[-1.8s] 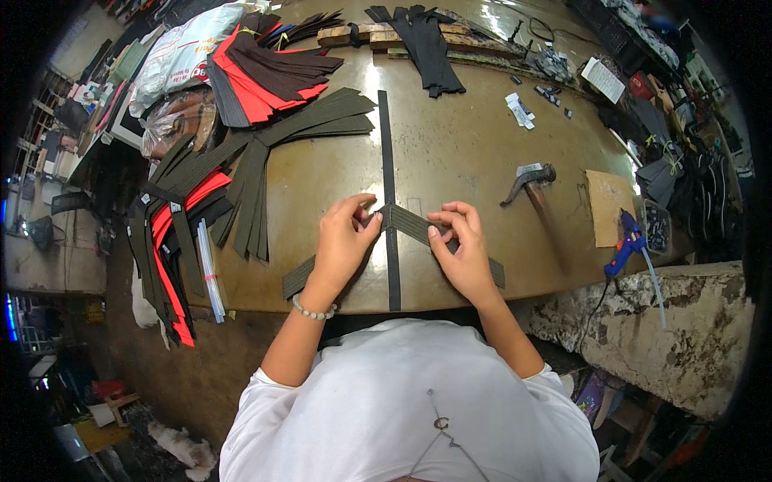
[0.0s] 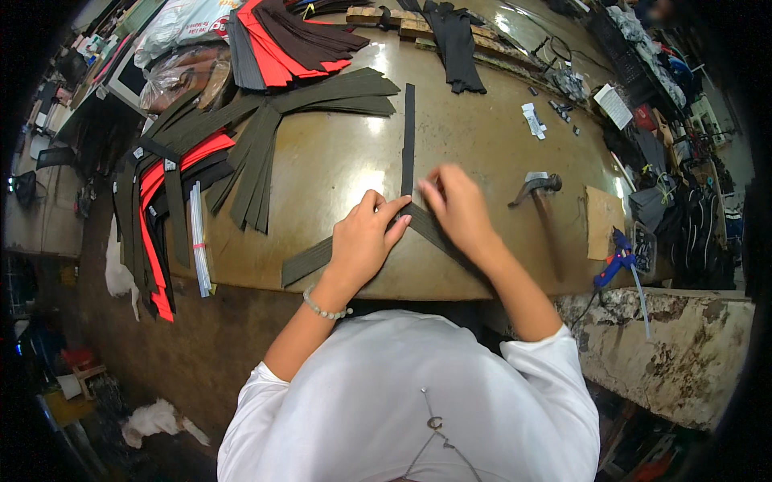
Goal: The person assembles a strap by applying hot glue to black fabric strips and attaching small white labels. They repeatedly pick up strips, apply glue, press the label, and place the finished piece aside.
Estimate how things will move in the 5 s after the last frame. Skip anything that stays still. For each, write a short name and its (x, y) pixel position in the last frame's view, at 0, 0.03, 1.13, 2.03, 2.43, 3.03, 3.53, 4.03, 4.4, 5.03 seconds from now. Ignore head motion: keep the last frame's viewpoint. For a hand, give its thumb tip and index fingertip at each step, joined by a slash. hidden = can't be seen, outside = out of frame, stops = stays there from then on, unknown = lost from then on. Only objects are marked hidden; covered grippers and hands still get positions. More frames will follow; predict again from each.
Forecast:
claw hammer with wooden handle: (544, 211) (544, 211) (522, 211) (541, 206) stops
blue hot glue gun: (619, 257) (619, 257) (619, 257) (619, 257) (619, 257) (619, 257) (619, 257) (619, 257) (620, 256) (475, 204)
olive V-shaped strap with black strip attached: (407, 210) (407, 209) (411, 217) (403, 205) (402, 189) (422, 230) (406, 216) (411, 220) stops
left hand: (403, 221)/(404, 200) (402, 220)/(404, 201) (374, 231)/(377, 217) (381, 227)/(373, 220) (408, 223)/(414, 227) (407, 224)/(398, 221) (395, 214)/(390, 207) (398, 216)/(408, 208) (393, 226)/(406, 209) (400, 241)/(399, 218)
right hand: (425, 190)/(428, 184) (424, 202)/(423, 192) (508, 222)/(509, 224) (538, 215)/(548, 203) (406, 191)/(396, 201) (410, 189)/(398, 168) (411, 223)/(405, 198) (415, 278)/(402, 260) (599, 258)/(597, 285) (468, 218)/(487, 188)

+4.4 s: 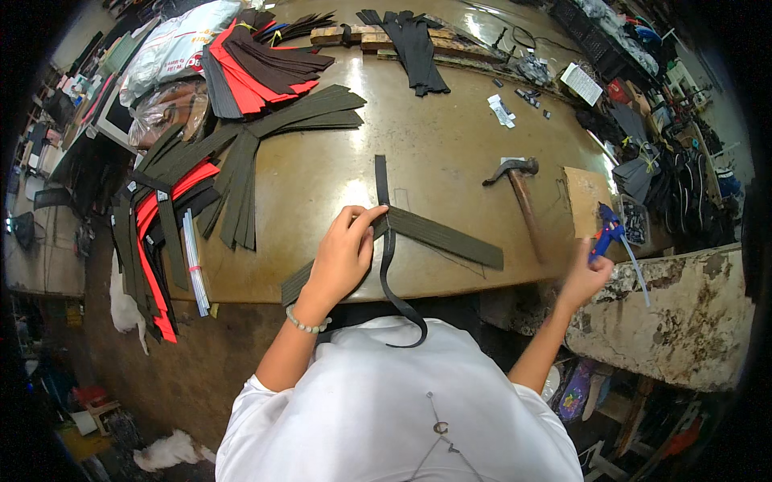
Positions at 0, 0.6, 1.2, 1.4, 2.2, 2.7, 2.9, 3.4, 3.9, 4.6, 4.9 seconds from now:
blue hot glue gun: (608, 230) (444, 198) (442, 232) (443, 250) (601, 210) stops
white printed label: (513, 159) (513, 159) (513, 159) (513, 159) (513, 159) (494, 153) (475, 164) (404, 201) (399, 220) stops
left hand: (372, 231)/(382, 213) (381, 245)/(377, 223) (369, 240)/(375, 214) (369, 240)/(375, 216) (364, 244)/(373, 229) (363, 240)/(369, 228) (369, 229)/(370, 213) (372, 207)/(376, 205) (390, 220)/(401, 213) (388, 215)/(388, 211) (388, 222)/(384, 222)
right hand: (587, 236)/(590, 264) (443, 214)/(459, 183) (437, 245)/(454, 214) (448, 257)/(455, 230) (528, 208)/(539, 203) (487, 153)/(490, 149) (458, 150)/(457, 151) (421, 202)/(408, 197) (404, 215)/(389, 196) (404, 219)/(396, 207) (404, 219)/(399, 216)

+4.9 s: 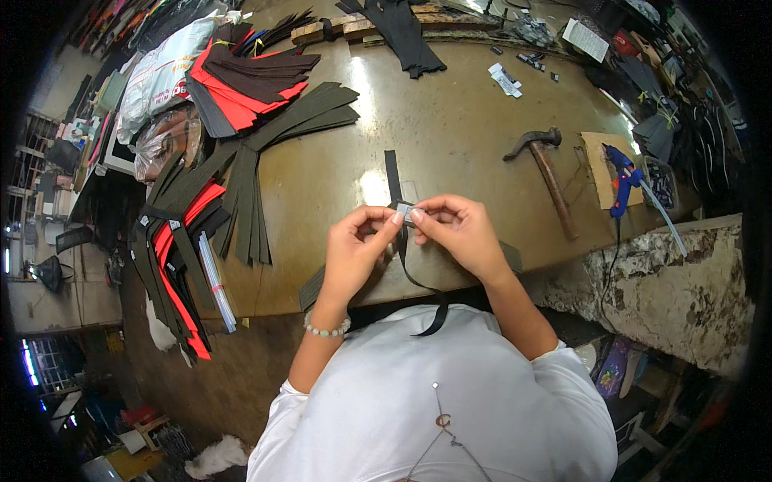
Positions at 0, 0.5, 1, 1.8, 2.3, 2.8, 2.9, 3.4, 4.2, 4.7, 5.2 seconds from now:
claw hammer with wooden handle: (546, 171) (546, 171) (546, 171) (546, 171) (546, 171) (546, 171) (546, 171) (437, 213) (564, 175) stops
olive V-shaped strap with black strip attached: (399, 214) (399, 214) (399, 217) (404, 216) (406, 217) (402, 213) (403, 212) (403, 217) (405, 212) (416, 215) (422, 212)
white printed label: (405, 213) (407, 212) (405, 212) (407, 209) (410, 215) (410, 215) (410, 215) (410, 215) (401, 215) (420, 219) (422, 218)
left hand: (397, 219)/(394, 218) (399, 214)/(386, 215) (393, 239)/(391, 226) (396, 222)/(390, 213) (401, 222)/(387, 217) (406, 222)/(402, 203) (404, 220)/(402, 201) (356, 208)/(360, 202) (410, 214)/(394, 201) (398, 237)/(396, 222) (404, 228)/(399, 209)
right hand: (413, 214)/(409, 211) (409, 216)/(423, 216) (410, 214)/(425, 217) (415, 217)/(428, 214) (400, 184)/(394, 177) (409, 123)/(410, 110) (458, 114)/(465, 92) (451, 225)/(465, 222) (564, 179)/(577, 188) (559, 185)/(574, 192) (559, 184)/(576, 190)

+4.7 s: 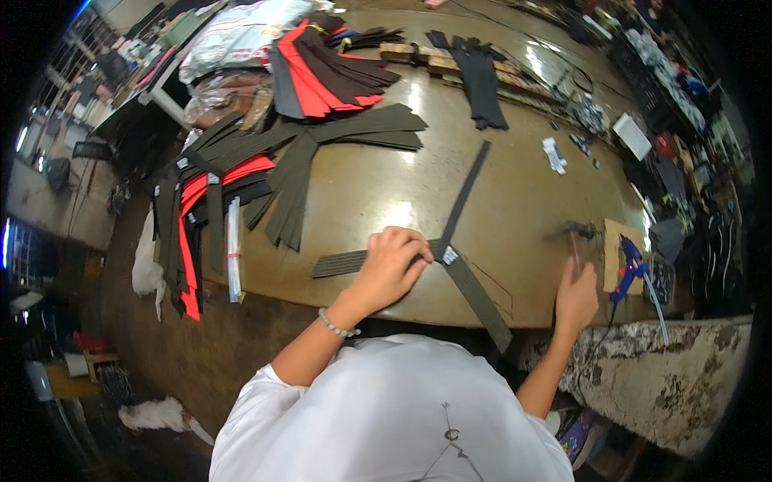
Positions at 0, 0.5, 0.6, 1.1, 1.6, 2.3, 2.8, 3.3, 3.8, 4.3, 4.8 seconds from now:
olive V-shaped strap with black strip attached: (443, 251) (446, 250) (445, 258) (187, 134) (204, 171) (160, 180) (179, 189) stops
white printed label: (450, 255) (451, 255) (450, 263) (196, 127) hidden hidden hidden hidden hidden hidden hidden
left hand: (423, 266)/(426, 252) (431, 259)/(432, 241) (429, 257)/(427, 246) (188, 151)/(186, 147) (214, 184)/(205, 181) (157, 179)/(143, 180) outside outside outside outside unknown

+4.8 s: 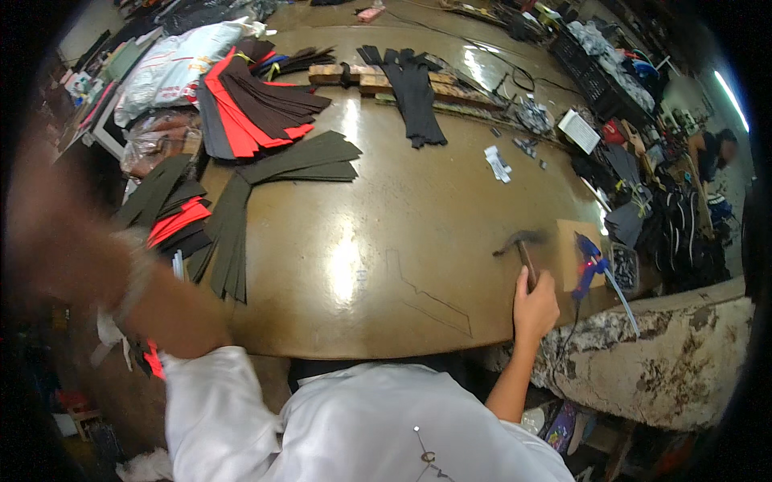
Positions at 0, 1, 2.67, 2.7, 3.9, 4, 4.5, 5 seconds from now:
blue hot glue gun: (591, 264) (591, 264) (433, 263) (426, 265) (419, 243) (416, 241) (598, 247) (620, 306)
long black fabric strip: hidden (370, 165) (370, 250) stops
right hand: (526, 271)/(540, 278) (486, 262)/(494, 253) (435, 282)/(443, 250) (429, 280)/(436, 249) (415, 260)/(427, 231) (413, 259)/(422, 229) (591, 246)/(596, 248) (617, 303)/(615, 307)

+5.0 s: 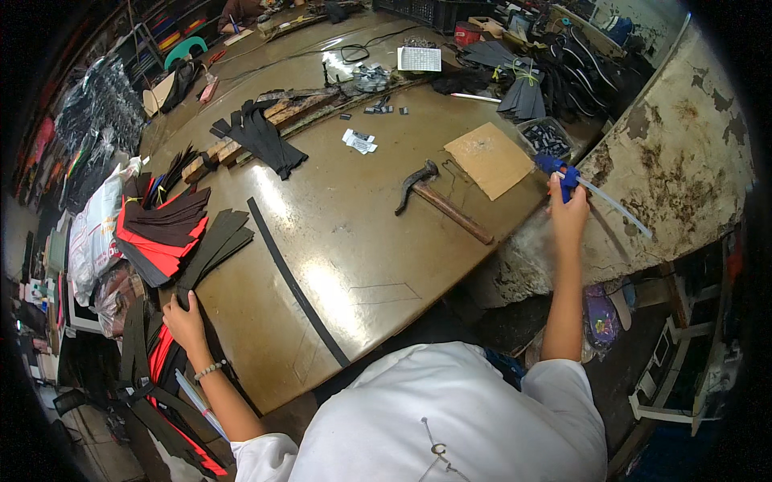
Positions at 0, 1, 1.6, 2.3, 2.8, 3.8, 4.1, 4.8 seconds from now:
blue hot glue gun: (561, 175) (503, 159) (487, 166) (487, 166) (505, 152) (325, 276) (370, 236) (532, 158)
olive V-shaped strap piece: (185, 293) (158, 292) (297, 290) (306, 293) stops
left hand: (190, 292)/(172, 295) (159, 301)/(158, 299) (286, 301)/(282, 295) (300, 310)/(297, 295) (301, 308)/(298, 296) (301, 306)/(294, 297) (299, 309)/(293, 298) (293, 311)/(290, 302)
right hand: (554, 174)/(559, 179) (496, 186)/(519, 202) (310, 282)/(308, 275) (324, 296)/(311, 286) (504, 157)/(518, 146) (332, 287)/(340, 252) (390, 247)/(394, 229) (463, 146)/(470, 128)

